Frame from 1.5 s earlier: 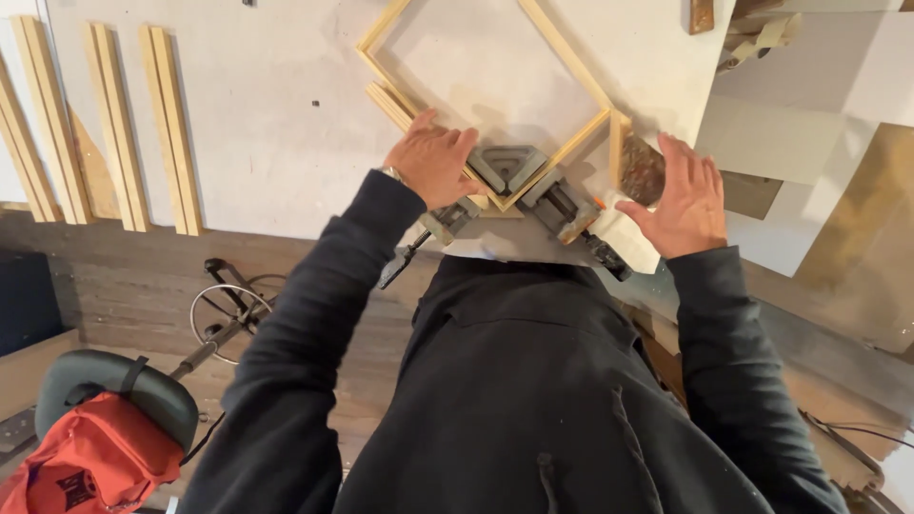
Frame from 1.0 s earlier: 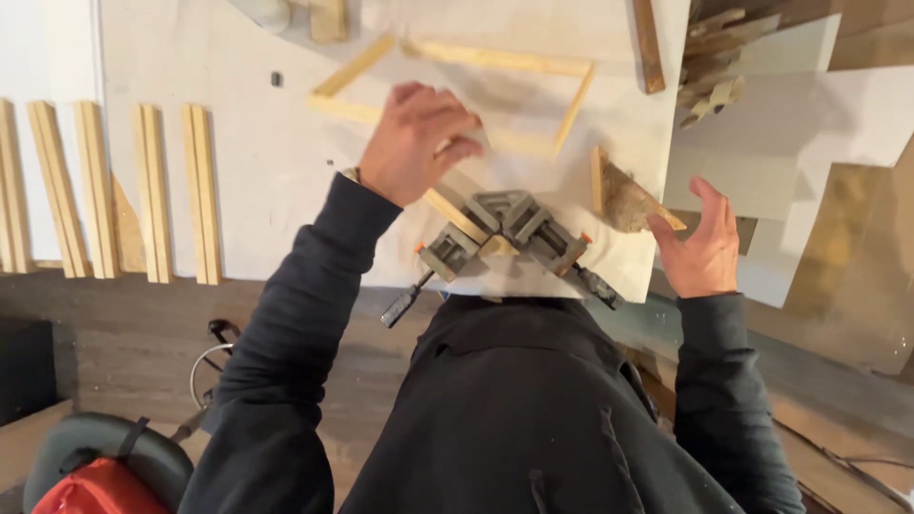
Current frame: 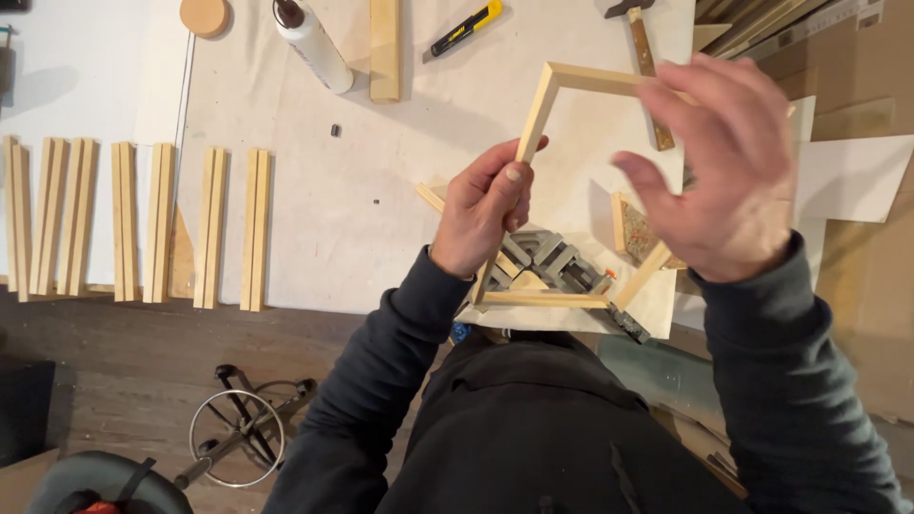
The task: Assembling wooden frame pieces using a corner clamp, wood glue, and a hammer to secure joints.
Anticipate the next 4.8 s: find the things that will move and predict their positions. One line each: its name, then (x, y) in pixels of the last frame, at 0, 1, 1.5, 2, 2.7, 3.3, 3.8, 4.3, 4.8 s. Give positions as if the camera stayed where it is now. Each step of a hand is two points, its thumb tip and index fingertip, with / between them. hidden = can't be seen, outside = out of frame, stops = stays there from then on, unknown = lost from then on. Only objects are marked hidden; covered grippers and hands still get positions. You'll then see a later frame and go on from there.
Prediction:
rectangular wooden frame: (600, 193) (599, 214) (588, 411) (591, 380) (564, 325) (530, 269) (586, 215) (565, 201) (448, 164)
left hand: (519, 163)/(544, 142) (495, 201)/(519, 174) outside/(479, 492) (569, 493)/(578, 430) (487, 368)/(532, 316) (344, 335)/(346, 359) (517, 364)/(495, 310) (478, 236)/(465, 222) (366, 225)/(355, 217)
right hand: (615, 155)/(662, 85) (744, 234)/(773, 243) unknown

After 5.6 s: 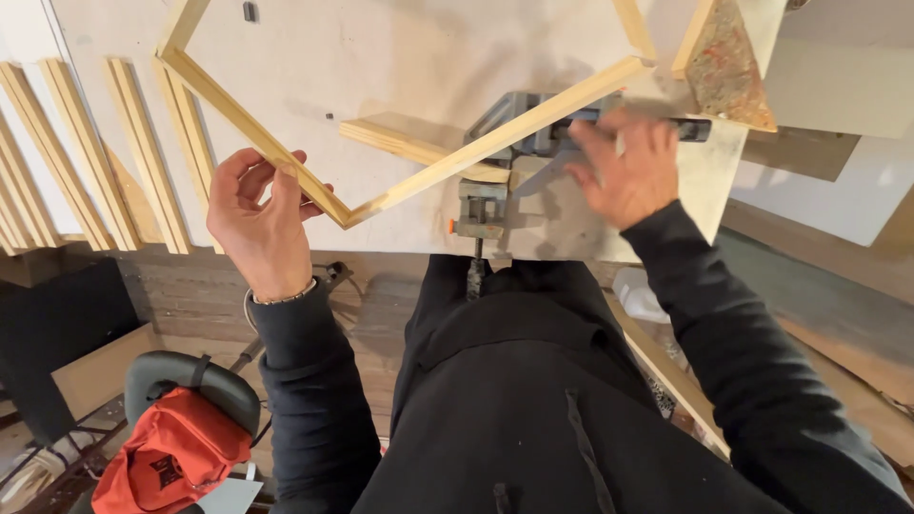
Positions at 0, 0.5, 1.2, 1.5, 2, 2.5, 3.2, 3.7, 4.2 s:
rectangular wooden frame: (407, 71) (442, 60) (451, 58) (434, 53) (438, 70) (441, 80) stops
wooden spacer strip: (424, 153) (424, 153) (445, 183) (445, 183) (451, 177) (457, 179) stops
small wooden wedge: (528, 171) (550, 171) (543, 169) (538, 167) (544, 166) stops
left hand: (285, 157)/(271, 148) (293, 112)/(280, 97) (309, 62)/(301, 44) (309, 65)/(302, 49) (312, 78)/(304, 61) (320, 84)/(310, 68) (340, 111)/(335, 113) (356, 114)/(355, 120) (353, 121)/(353, 125)
right hand: (571, 170)/(579, 121) (559, 202)/(549, 181) (513, 205)/(500, 177) (521, 209)/(503, 180) (520, 208)/(513, 184) stops

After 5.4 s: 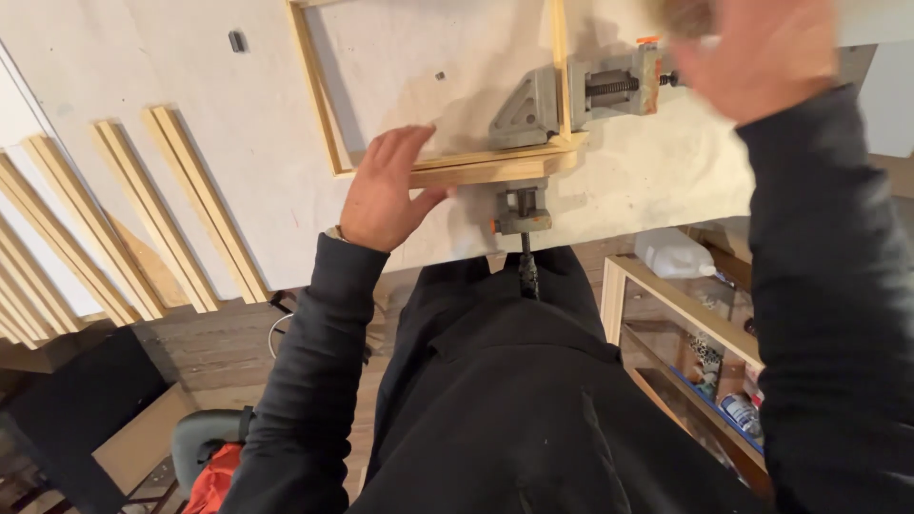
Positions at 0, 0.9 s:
triangular chipboard block: (685, 17) (501, 100)
left hand: (448, 193)/(434, 132) (472, 139)/(483, 65)
right hand: (689, 45)/(710, 5) (584, 33)/(609, 30)

